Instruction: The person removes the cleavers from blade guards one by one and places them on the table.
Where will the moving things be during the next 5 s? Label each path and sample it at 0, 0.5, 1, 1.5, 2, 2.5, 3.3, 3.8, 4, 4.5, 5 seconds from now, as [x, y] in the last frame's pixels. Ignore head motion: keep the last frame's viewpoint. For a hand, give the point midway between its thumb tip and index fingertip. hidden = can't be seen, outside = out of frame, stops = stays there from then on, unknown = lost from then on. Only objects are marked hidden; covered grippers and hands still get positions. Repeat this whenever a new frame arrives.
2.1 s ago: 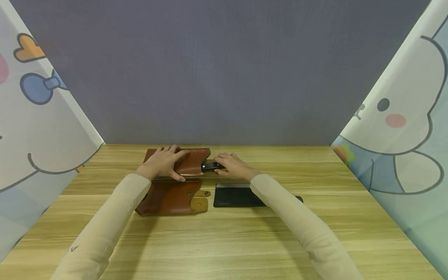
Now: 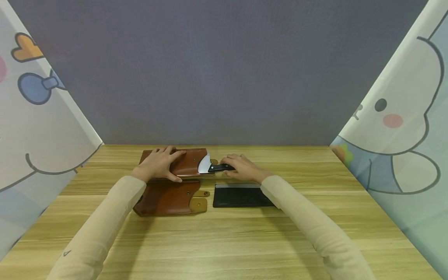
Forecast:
silver cleaver with black handle: [206, 165] [206, 165] [207, 164] [207, 164] [209, 164] [211, 163] [215, 163] [219, 164] [221, 164] [223, 164] [226, 165]
right hand: [220, 171] [223, 171] [225, 171] [227, 170] [229, 170] [232, 170] [239, 170] [243, 171] [244, 171] [247, 172] [251, 172]

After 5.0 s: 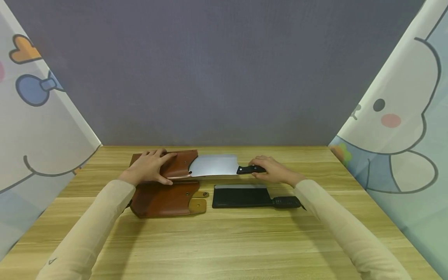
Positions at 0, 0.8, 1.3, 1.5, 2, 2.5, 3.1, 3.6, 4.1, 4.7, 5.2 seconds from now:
silver cleaver with black handle: [225, 166] [232, 166] [236, 165] [238, 165] [244, 164] stops
right hand: [250, 173] [256, 173] [262, 173] [264, 172] [269, 172] stops

